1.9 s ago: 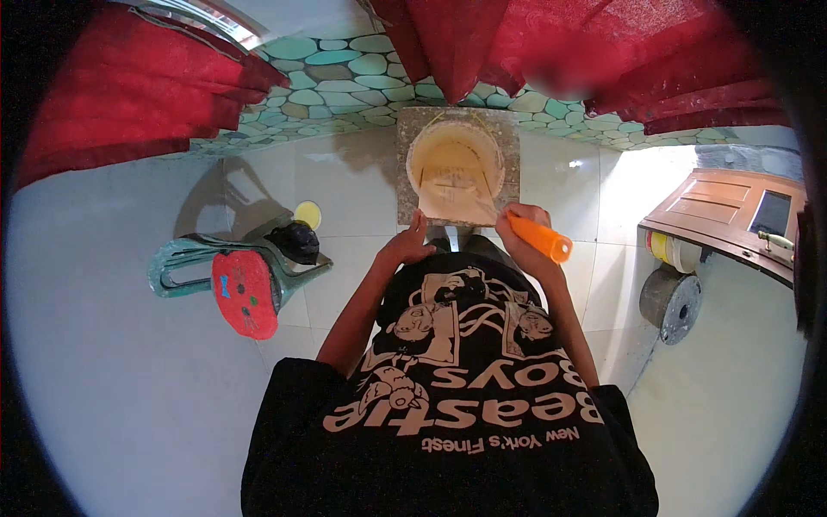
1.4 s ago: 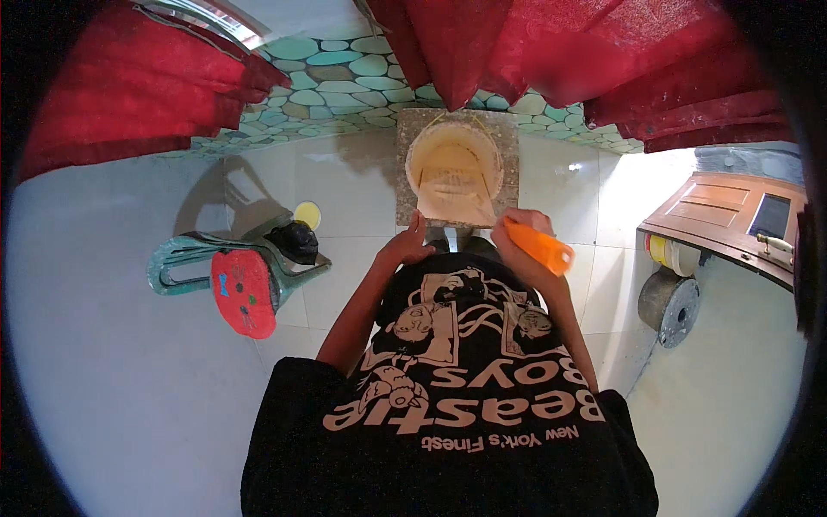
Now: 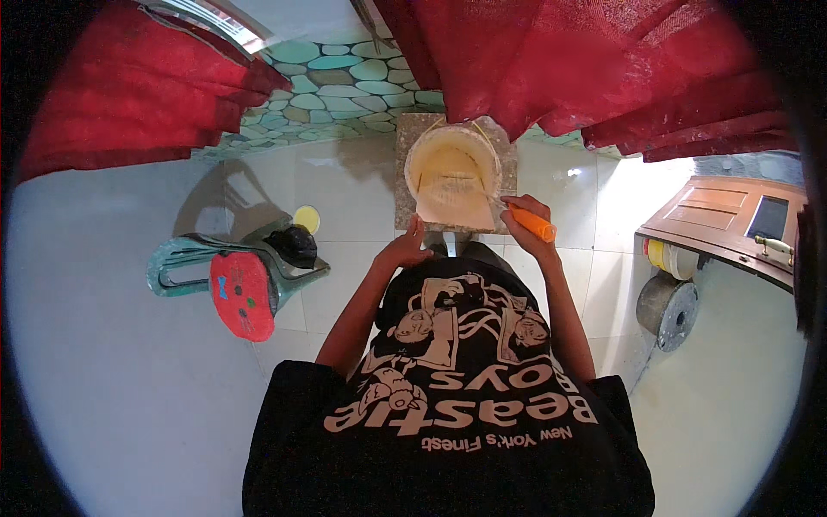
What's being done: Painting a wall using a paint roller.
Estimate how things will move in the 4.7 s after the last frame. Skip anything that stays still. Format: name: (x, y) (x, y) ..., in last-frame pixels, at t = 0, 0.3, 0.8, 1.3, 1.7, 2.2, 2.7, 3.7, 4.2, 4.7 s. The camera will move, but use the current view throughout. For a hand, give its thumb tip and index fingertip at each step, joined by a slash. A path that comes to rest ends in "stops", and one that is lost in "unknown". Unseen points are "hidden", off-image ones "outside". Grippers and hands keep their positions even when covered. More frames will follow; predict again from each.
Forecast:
paint roller with orange handle: (518, 215) (525, 230) (519, 231) (519, 235) (517, 222) (514, 221) (533, 254) (521, 232) (535, 262) (505, 207)
right hand: (505, 216)/(503, 203) (508, 227)/(506, 216) (504, 231)/(501, 219) (504, 234)/(504, 225) (501, 218)/(502, 212) (501, 217)/(502, 211) (518, 249)/(516, 241) (506, 229)/(505, 225) (518, 254)/(516, 252) (492, 208)/(493, 204)

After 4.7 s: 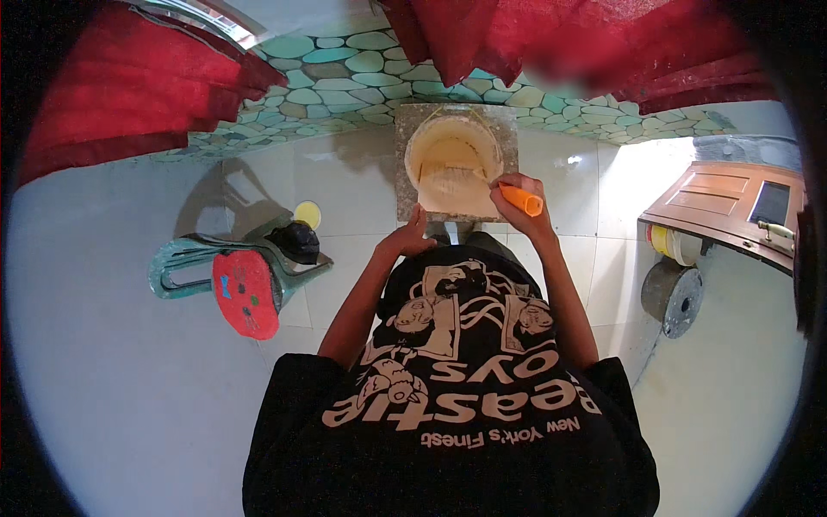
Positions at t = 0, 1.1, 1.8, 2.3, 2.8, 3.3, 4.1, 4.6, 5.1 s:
paint roller with orange handle: (508, 193) (496, 195) (513, 213) (496, 192) (525, 234) (531, 206) (534, 228) (538, 225) (541, 233)
right hand: (494, 194)/(495, 189) (482, 194)/(483, 187) (498, 208)/(495, 204) (482, 192)/(482, 189) (506, 227)/(505, 226) (513, 201)/(515, 196) (518, 221)/(520, 219) (520, 218)/(523, 216) (523, 225)/(525, 223)

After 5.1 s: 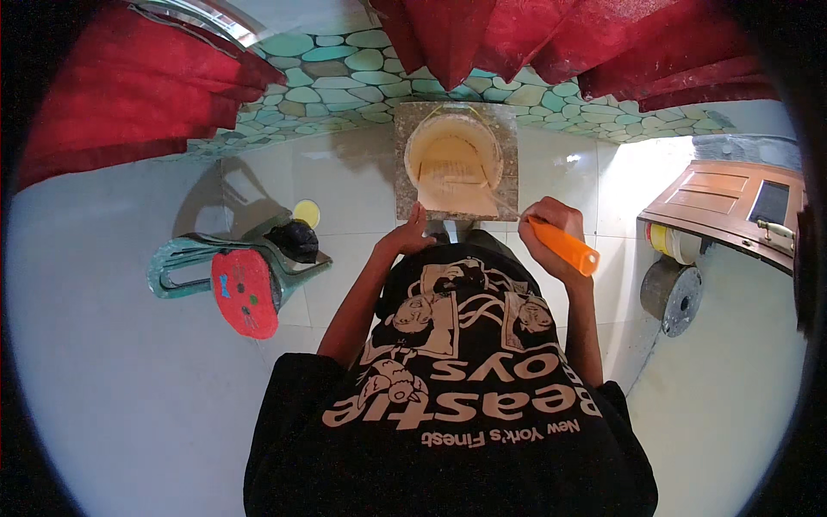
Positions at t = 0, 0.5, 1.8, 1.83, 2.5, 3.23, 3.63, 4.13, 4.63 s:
paint roller with orange handle: (543, 231) (514, 204) (509, 216) (509, 216) (497, 203) (512, 204) (519, 214) (522, 228) (535, 246)
right hand: (525, 223)/(527, 221) (501, 202)/(503, 200) (491, 210)/(494, 205) (492, 210)/(495, 205) (482, 202)/(485, 193) (494, 202)/(498, 194) (501, 211)/(504, 204) (503, 224)/(506, 216) (515, 240)/(517, 233)

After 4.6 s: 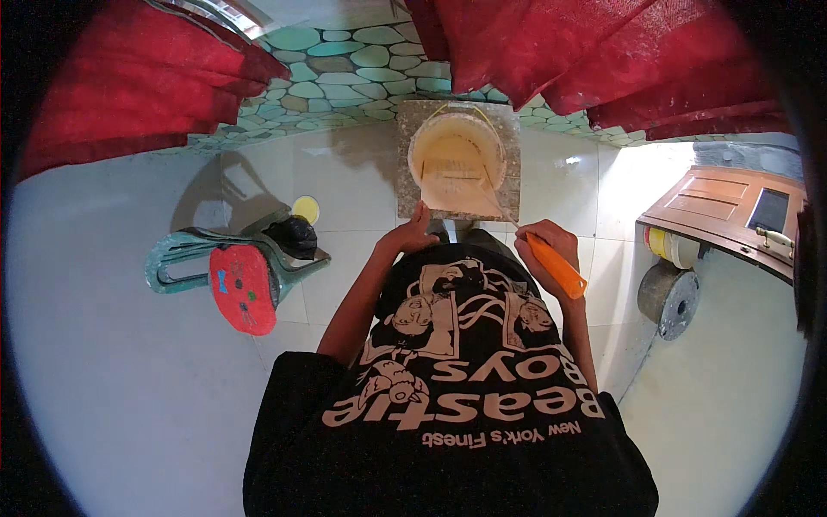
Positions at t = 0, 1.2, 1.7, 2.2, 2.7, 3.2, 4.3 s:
paint roller with orange handle: (539, 248) (538, 244) (564, 243) (512, 198) (522, 209) (503, 195) (504, 206)
right hand: (519, 242)/(521, 235) (519, 236)/(522, 232) (542, 235)/(542, 233) (498, 195)/(500, 193) (508, 201)/(510, 200) (488, 192)/(491, 190) (487, 201)/(488, 197)

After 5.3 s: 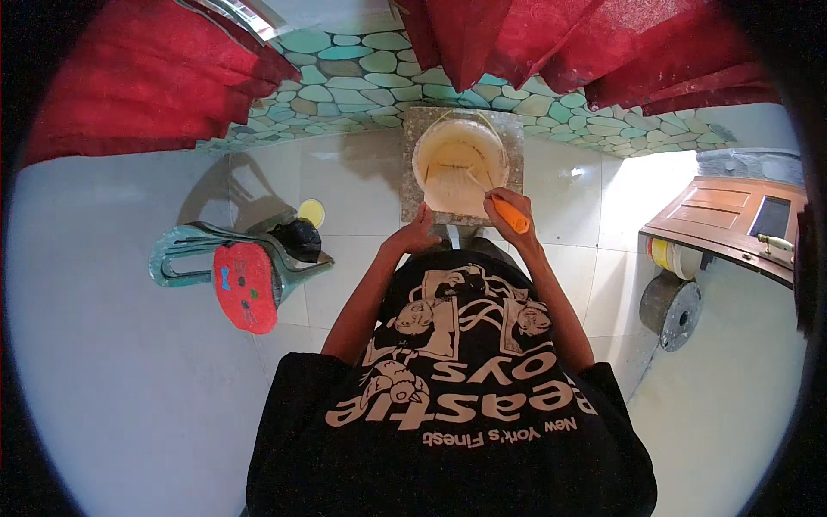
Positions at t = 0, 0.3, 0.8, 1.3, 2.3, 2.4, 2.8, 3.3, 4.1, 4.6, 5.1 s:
paint roller with orange handle: (501, 207) (500, 206) (508, 223) (525, 252) (522, 211) (521, 212) (513, 210) (514, 208) (527, 227) (544, 268) (525, 235)
right hand: (486, 202)/(487, 199) (484, 202)/(486, 197) (493, 218)/(495, 213) (507, 244)/(508, 237) (504, 201)/(507, 201) (503, 203)/(506, 203) (498, 204)/(500, 201) (499, 201)/(501, 198) (510, 220)/(512, 215) (527, 258)/(527, 252) (508, 228)/(510, 226)

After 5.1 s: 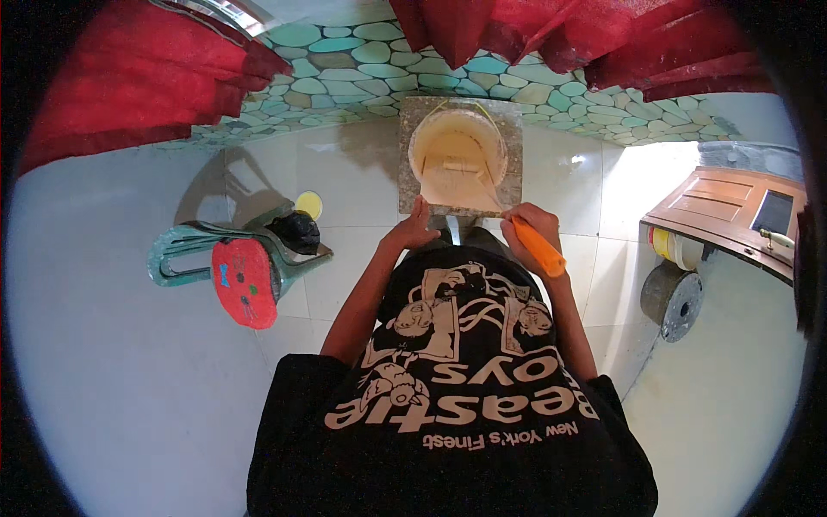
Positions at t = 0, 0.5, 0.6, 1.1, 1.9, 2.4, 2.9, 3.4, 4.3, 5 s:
paint roller with orange handle: (523, 230) (509, 211) (511, 216) (496, 200) (534, 219) (502, 201) (499, 204) (552, 215) (503, 195) (499, 188)
right hand: (506, 222)/(507, 220) (492, 204)/(495, 203) (496, 209)/(500, 209) (482, 200)/(485, 198) (508, 213)/(511, 214) (484, 196)/(489, 196) (483, 201)/(488, 201) (530, 208)/(529, 211) (490, 190)/(496, 190) (482, 190)/(491, 189)

